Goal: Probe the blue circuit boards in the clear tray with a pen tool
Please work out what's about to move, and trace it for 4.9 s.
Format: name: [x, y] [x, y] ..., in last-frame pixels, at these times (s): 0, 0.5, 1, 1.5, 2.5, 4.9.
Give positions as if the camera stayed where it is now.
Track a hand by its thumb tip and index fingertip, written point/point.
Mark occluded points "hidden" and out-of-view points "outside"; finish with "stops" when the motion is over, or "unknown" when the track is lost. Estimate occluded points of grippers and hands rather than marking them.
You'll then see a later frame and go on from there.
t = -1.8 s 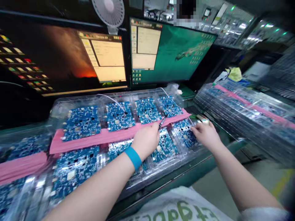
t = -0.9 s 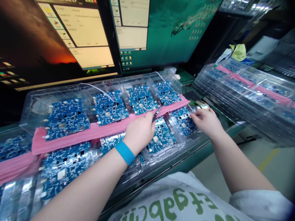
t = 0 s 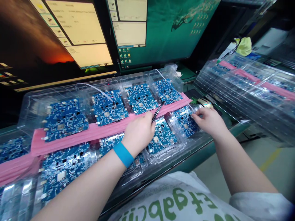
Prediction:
black marker pen: [157, 112] [156, 114] [163, 116] [164, 115] [163, 116] [168, 110]
white programming cable: [176, 90] [176, 90] [177, 92] [177, 91] [174, 93] [169, 94]
left hand: [154, 123]/[151, 121] [155, 122]/[153, 121] [159, 125]/[159, 121] [158, 125]/[157, 124] [158, 126]/[156, 124] [145, 132]/[152, 119]

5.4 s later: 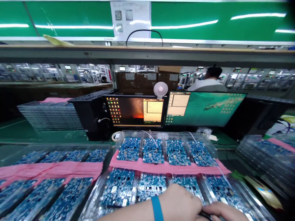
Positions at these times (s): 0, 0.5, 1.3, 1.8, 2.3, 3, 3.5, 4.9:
black marker pen: [206, 215] [230, 178] [165, 159] [180, 156] [184, 155] [177, 164] [169, 164] [165, 170]
black pen cap: hidden [183, 180] [168, 173] [161, 169] [159, 157] [160, 168] hidden hidden
left hand: outside/[194, 212] [182, 186]/[176, 182] [159, 174]/[159, 172] [160, 172]/[158, 172] [158, 161]/[160, 160] [161, 172]/[164, 172] [155, 153]/[155, 152] [160, 156]/[157, 160]

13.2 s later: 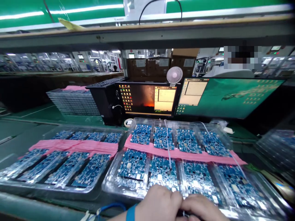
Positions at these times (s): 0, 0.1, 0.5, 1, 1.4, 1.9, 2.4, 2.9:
black marker pen: [185, 212] [182, 219] [182, 193] [180, 192] [273, 200] [283, 209] [294, 217] [224, 203]
black pen cap: hidden hidden [150, 184] [149, 185] [150, 186] [153, 181] [152, 180] [167, 183]
left hand: outside/[175, 208] outside/[172, 207] [152, 187]/[154, 184] [153, 188]/[154, 183] [153, 188]/[157, 180] [157, 186]/[158, 178] [157, 185]/[156, 177] [168, 188]/[170, 180]

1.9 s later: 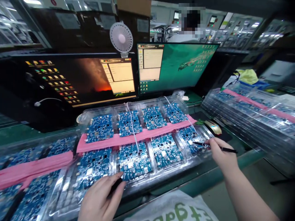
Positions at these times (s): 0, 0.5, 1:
black marker pen: [215, 147] [221, 149] [183, 169]
black pen cap: [116, 184] [116, 183] [133, 177]
left hand: [123, 186]/[123, 176] [123, 185]/[122, 175] [135, 181]/[135, 172]
right hand: [210, 140]/[206, 144] [215, 142]/[208, 143] [179, 168]/[170, 165]

